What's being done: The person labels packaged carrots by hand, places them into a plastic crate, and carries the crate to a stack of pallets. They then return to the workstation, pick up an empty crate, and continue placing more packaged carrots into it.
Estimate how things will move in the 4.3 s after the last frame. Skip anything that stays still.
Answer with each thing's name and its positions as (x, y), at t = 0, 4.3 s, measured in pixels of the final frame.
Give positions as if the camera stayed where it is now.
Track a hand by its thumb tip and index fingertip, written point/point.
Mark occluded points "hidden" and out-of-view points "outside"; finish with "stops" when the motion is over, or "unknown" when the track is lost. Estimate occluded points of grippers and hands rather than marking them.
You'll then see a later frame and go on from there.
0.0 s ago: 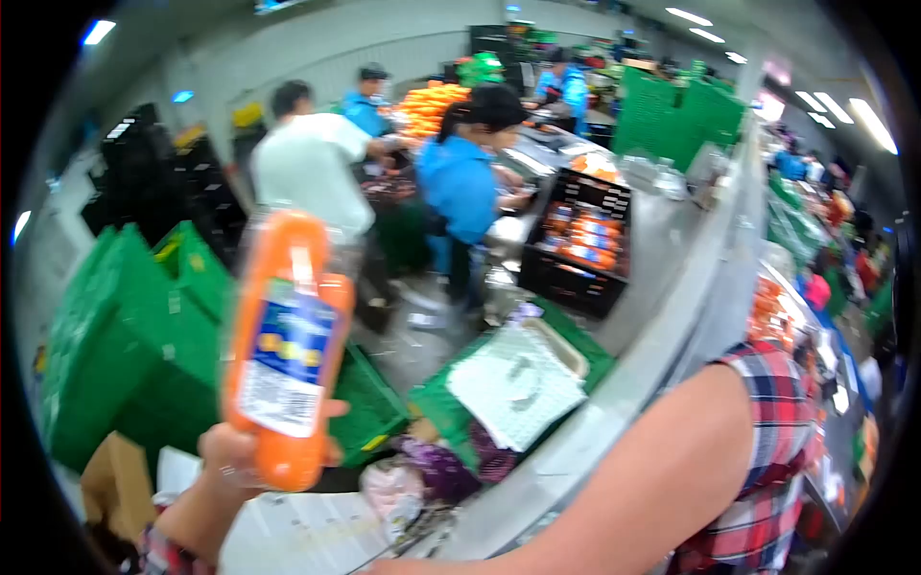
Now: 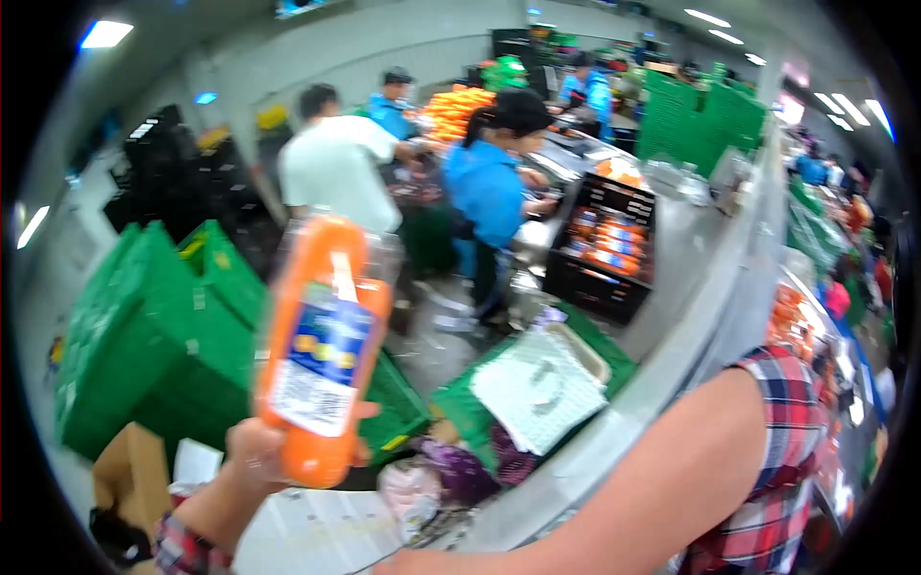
labeled pack of carrots: (325, 349) (344, 410)
left hand: (271, 434)/(339, 369) (319, 445)/(362, 429)

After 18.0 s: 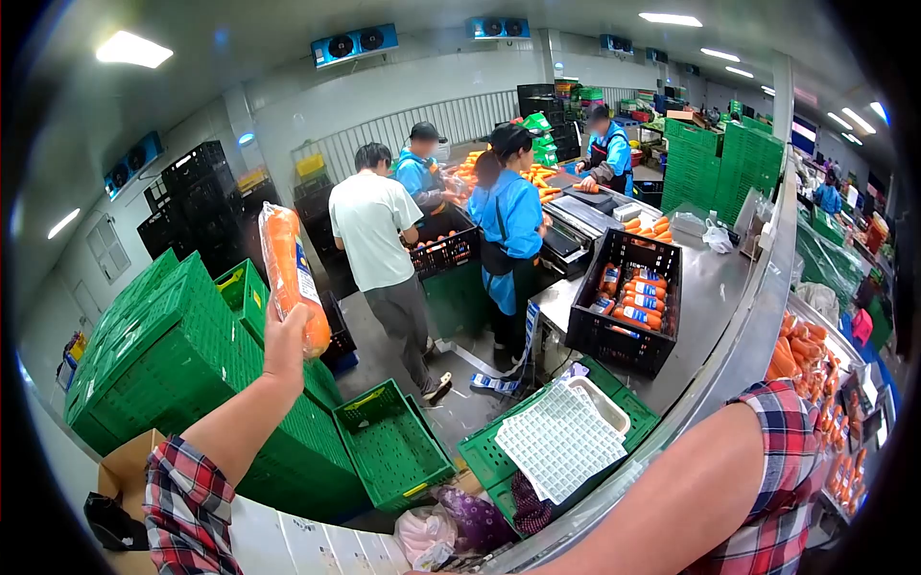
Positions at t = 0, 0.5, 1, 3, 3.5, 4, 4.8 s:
labeled pack of carrots: hidden hidden (294, 282) hidden (412, 421) (250, 443) (279, 459)

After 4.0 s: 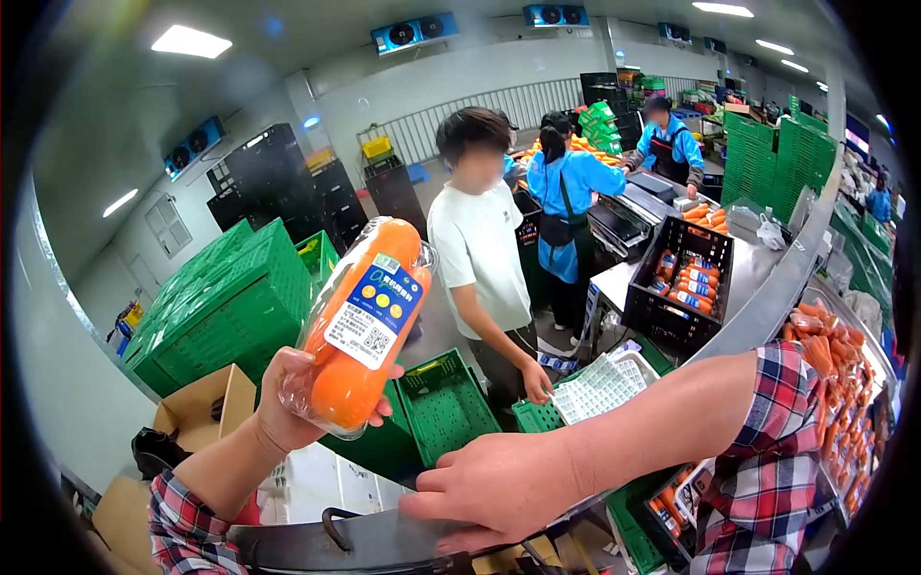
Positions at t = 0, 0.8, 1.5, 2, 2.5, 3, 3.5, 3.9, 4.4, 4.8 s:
labeled pack of carrots: (366, 323) (382, 344) (391, 358) (391, 365) (384, 371) (381, 387) hidden hidden hidden hidden
left hand: (307, 348)/(380, 341) (349, 374)/(401, 358) (364, 378)/(408, 376) (371, 383)/(406, 378) (370, 379)/(400, 379) (371, 376)/(385, 354) (360, 526)/(361, 518) outside outside outside
right hand: (452, 543)/(427, 505) (437, 537)/(408, 492) (447, 549)/(421, 499) (434, 373)/(423, 329) (542, 436)/(583, 442) (561, 431)/(592, 436) outside outside outside outside

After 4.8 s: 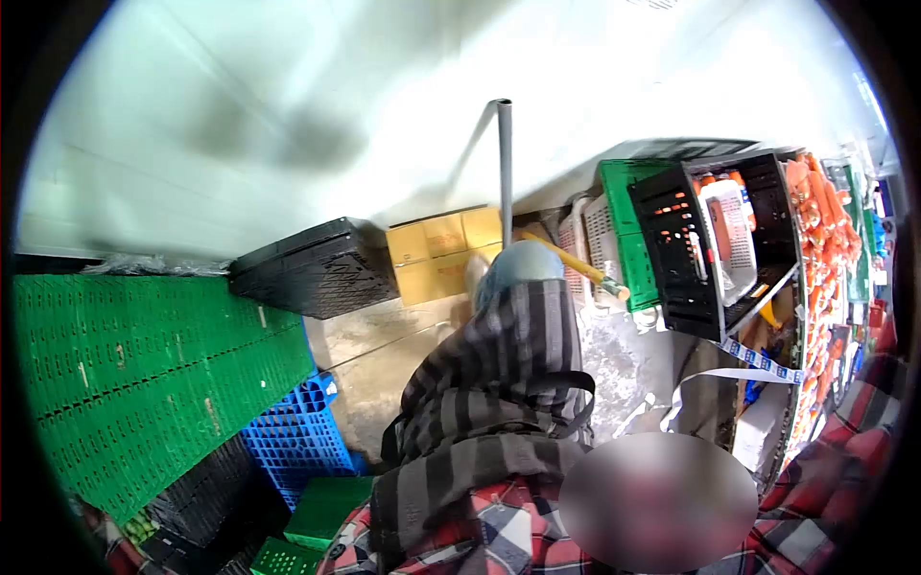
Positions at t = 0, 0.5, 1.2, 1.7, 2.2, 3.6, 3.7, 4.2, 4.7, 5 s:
labeled pack of carrots: hidden hidden (792, 399) (806, 353) (797, 338) (763, 299) (757, 301) (769, 341) (791, 366) (800, 363)
white basket with phone and glasses: (728, 237) (728, 237) (728, 237) (728, 237) (711, 231) (436, 271) (439, 251) (462, 241) stops
right hand: (690, 124)/(685, 148) (797, 38)/(784, 48) (754, 449)/(745, 431) (803, 373)/(785, 358) (800, 366)/(784, 358) (756, 342)/(738, 326) (751, 345)/(734, 329) (764, 370)/(759, 359) (787, 387)/(781, 378) (793, 382)/(787, 378)

